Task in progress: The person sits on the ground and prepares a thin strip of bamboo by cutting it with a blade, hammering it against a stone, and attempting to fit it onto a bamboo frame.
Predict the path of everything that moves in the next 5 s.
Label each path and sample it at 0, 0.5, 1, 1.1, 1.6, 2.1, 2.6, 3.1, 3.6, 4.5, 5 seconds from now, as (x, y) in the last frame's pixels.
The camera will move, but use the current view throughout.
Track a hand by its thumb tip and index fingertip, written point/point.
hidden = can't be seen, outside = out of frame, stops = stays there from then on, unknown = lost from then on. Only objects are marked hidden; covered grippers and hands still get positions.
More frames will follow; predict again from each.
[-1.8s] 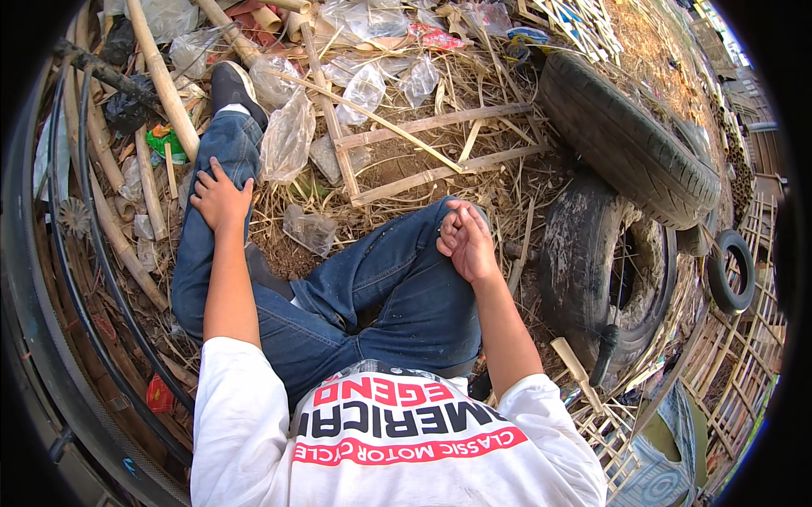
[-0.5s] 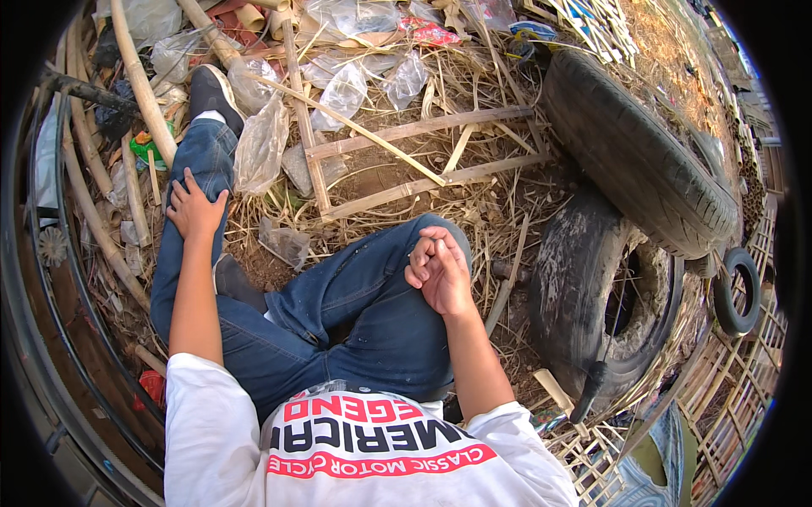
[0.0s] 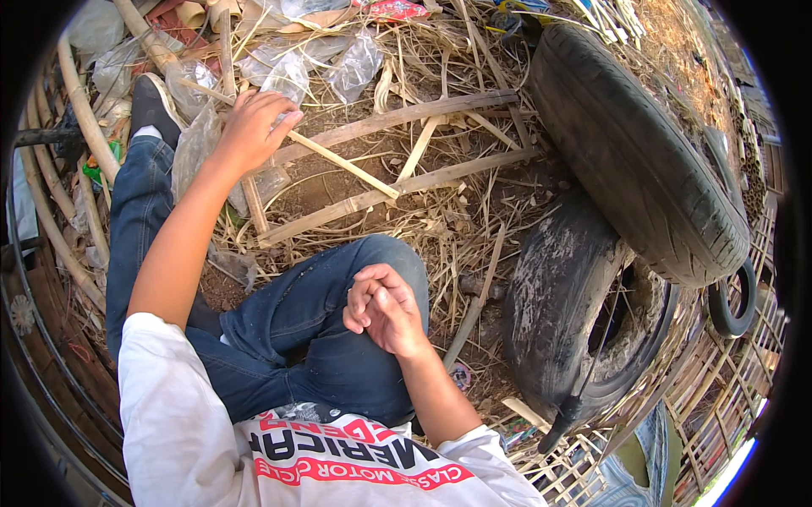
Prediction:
left hand: (295, 117)/(289, 109) (310, 119)/(284, 136) (314, 119)/(287, 134) (317, 118)/(290, 135) (317, 117)/(288, 136) (316, 117)/(291, 135) (317, 116)/(291, 136) (318, 115)/(291, 136) (319, 114)/(292, 135) (320, 113)/(296, 135) (324, 112)/(299, 135)

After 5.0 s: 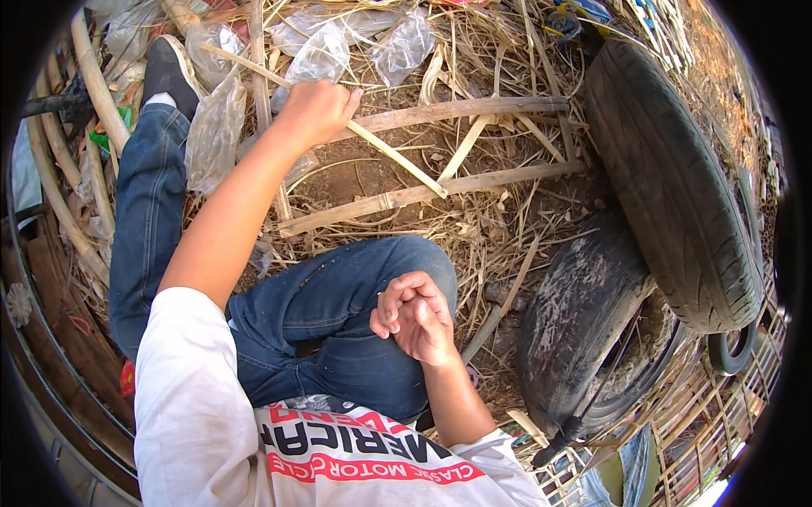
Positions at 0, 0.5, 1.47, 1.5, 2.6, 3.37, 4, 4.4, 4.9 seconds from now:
thin bamboo strip: (331, 113) (331, 112) (313, 115) (313, 114) (320, 117) (318, 110) (316, 114) stops
left hand: (363, 93)/(332, 114) (362, 95)/(331, 117) (339, 90)/(313, 107) (339, 90)/(313, 106) (349, 96)/(322, 109) (359, 100)/(334, 112) (351, 104)/(329, 110) stops
right hand: (427, 304)/(397, 284) (497, 246)/(483, 236) (434, 205)/(435, 207) (434, 205)/(436, 207) (435, 208)/(431, 206) (438, 204)/(432, 205) (426, 200)/(420, 200) (424, 200)/(417, 201) (429, 199)/(423, 197)

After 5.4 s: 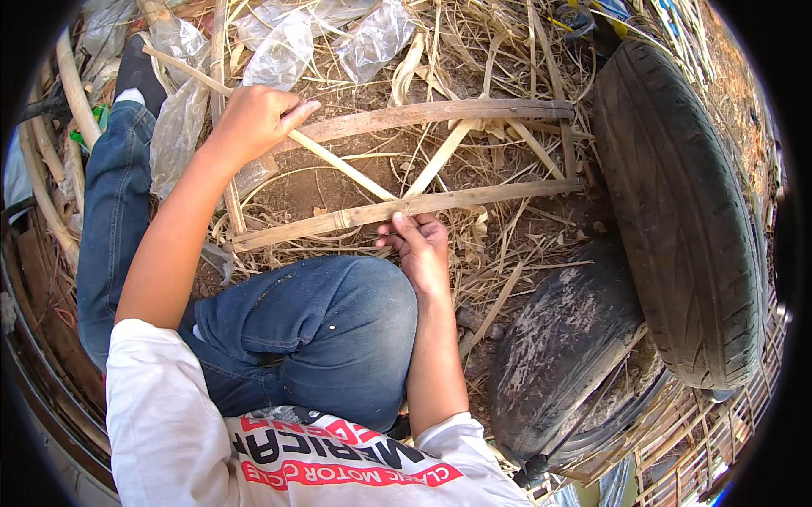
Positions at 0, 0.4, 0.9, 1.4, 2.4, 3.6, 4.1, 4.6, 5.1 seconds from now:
thin bamboo strip: (273, 120) (275, 121) (272, 112) (271, 106) (249, 419) (304, 452) (302, 421) (287, 366) (285, 364)
left hand: (313, 104)/(282, 117) (313, 105)/(284, 119) (317, 104)/(295, 115) (326, 106)/(303, 114) (273, 433)/(252, 400) (326, 466)/(326, 456) (334, 441)/(327, 425) (334, 386)/(326, 375) (328, 385)/(308, 370)
right hand: (397, 213)/(390, 212) (396, 213)/(390, 211) (401, 209)/(395, 207) (409, 205)/(403, 206) (319, 465)/(335, 435) (351, 501)/outside (358, 449)/(368, 457) (348, 391)/(359, 391) (349, 392)/(360, 393)

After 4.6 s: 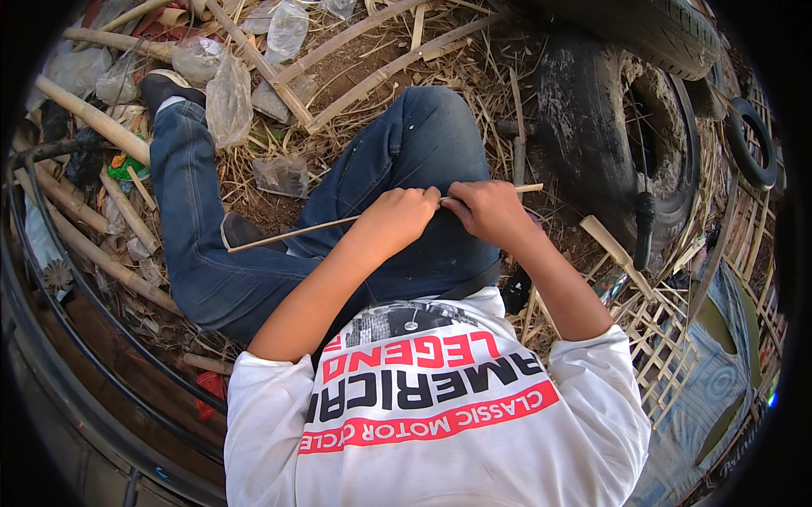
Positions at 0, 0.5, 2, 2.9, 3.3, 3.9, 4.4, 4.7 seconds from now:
thin bamboo strip: (387, 212) (384, 210) (392, 206) (392, 177) (408, 166) (503, 136) (538, 128) (549, 122)
machete with black handle: (644, 185) (644, 185) (644, 185) (644, 185) (644, 182) (641, 187) (610, 167) (607, 147)
left hand: (435, 204)/(424, 203) (430, 201)/(407, 211) (437, 204)/(401, 211) (431, 172)/(402, 178) (448, 165)/(415, 172) (539, 155)/(516, 146) (552, 145)/(543, 140) (563, 142)/(559, 131)
right hand: (450, 203)/(458, 200) (451, 204)/(460, 199) (452, 204)/(467, 202) (458, 174)/(477, 151) (630, 204)/(660, 200) (626, 235)/(629, 241) (587, 246)/(600, 244) (586, 218)/(595, 221)

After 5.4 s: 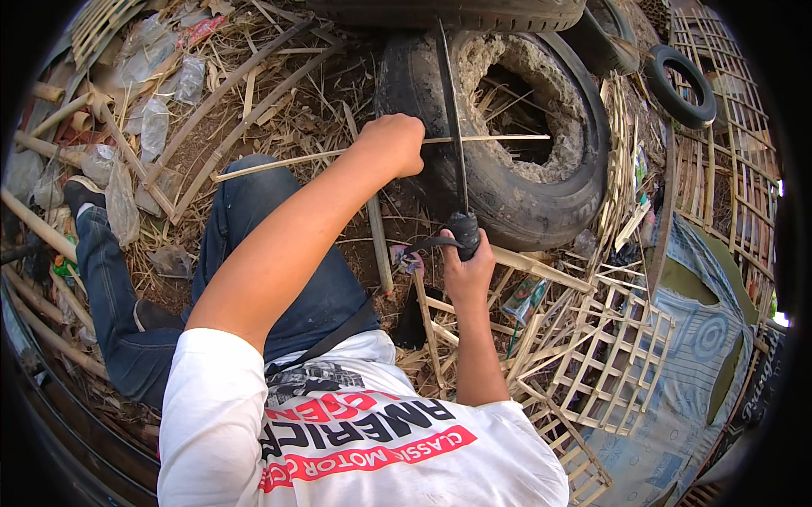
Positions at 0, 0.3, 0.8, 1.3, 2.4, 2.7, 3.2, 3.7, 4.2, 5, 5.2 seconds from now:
thin bamboo strip: (381, 146) (386, 144) (385, 147) (385, 146) (389, 144) (385, 142) (383, 147) (385, 144) (392, 133) (377, 142) (381, 143)
machete with black handle: (458, 152) (458, 154) (457, 154) (469, 147) (466, 156) (461, 150) (459, 149) (464, 151) (482, 151) (467, 161) (467, 157)
left hand: (406, 161)/(401, 148) (400, 162)/(396, 148) (392, 159)/(394, 151) (390, 160)/(391, 153) (387, 157)/(389, 152) (385, 155)/(385, 150) (388, 154)/(389, 152) (389, 144)/(390, 148) (394, 137)/(396, 138) (411, 154)/(390, 149) (409, 150)/(389, 149)
right hand: (443, 231)/(458, 233) (444, 232)/(458, 232) (436, 230)/(459, 225) (452, 225)/(465, 227) (450, 222)/(453, 228) (444, 219)/(455, 225) (444, 220)/(460, 225) (454, 223)/(463, 228) (453, 226)/(468, 228) (454, 216)/(457, 229) (454, 216)/(455, 231)

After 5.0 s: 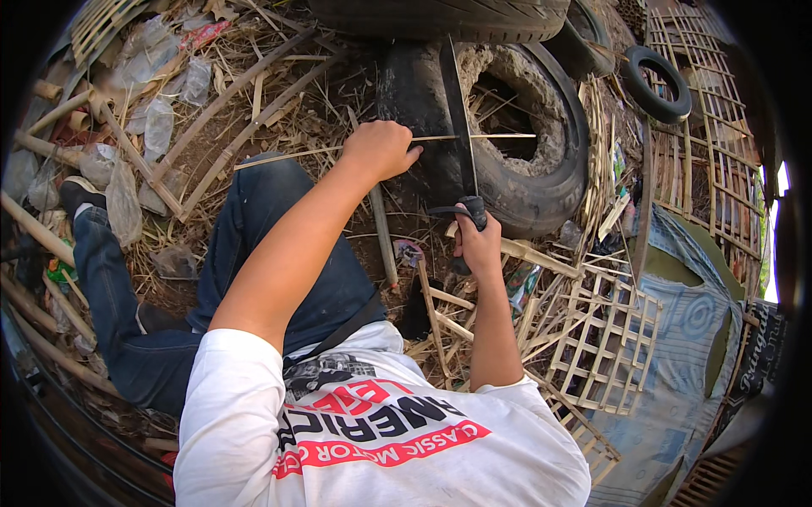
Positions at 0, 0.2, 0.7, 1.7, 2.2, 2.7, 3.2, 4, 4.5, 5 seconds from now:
thin bamboo strip: (384, 142) (388, 143) (383, 141) (247, 122) (215, 197) (240, 249) (237, 246) (250, 240) (251, 238) (239, 241)
machete with black handle: (466, 158) (465, 155) (471, 165) (502, 178) (498, 189) stops
left hand: (416, 153)/(395, 149) (414, 149)/(394, 149) (414, 146)/(397, 145) (272, 132)/(215, 166) (235, 196)/(205, 212) (258, 242)/(240, 264) (281, 239)/(257, 243) (277, 233)/(262, 241) (277, 234)/(266, 243) (269, 237)/(256, 246)
right hand: (456, 208)/(458, 220) (456, 207)/(456, 222) (480, 206)/(459, 219) (510, 229)/(538, 221) (297, 184)/(315, 169) (285, 225)/(304, 219) (288, 223)/(303, 215) (290, 226)/(308, 222) stops

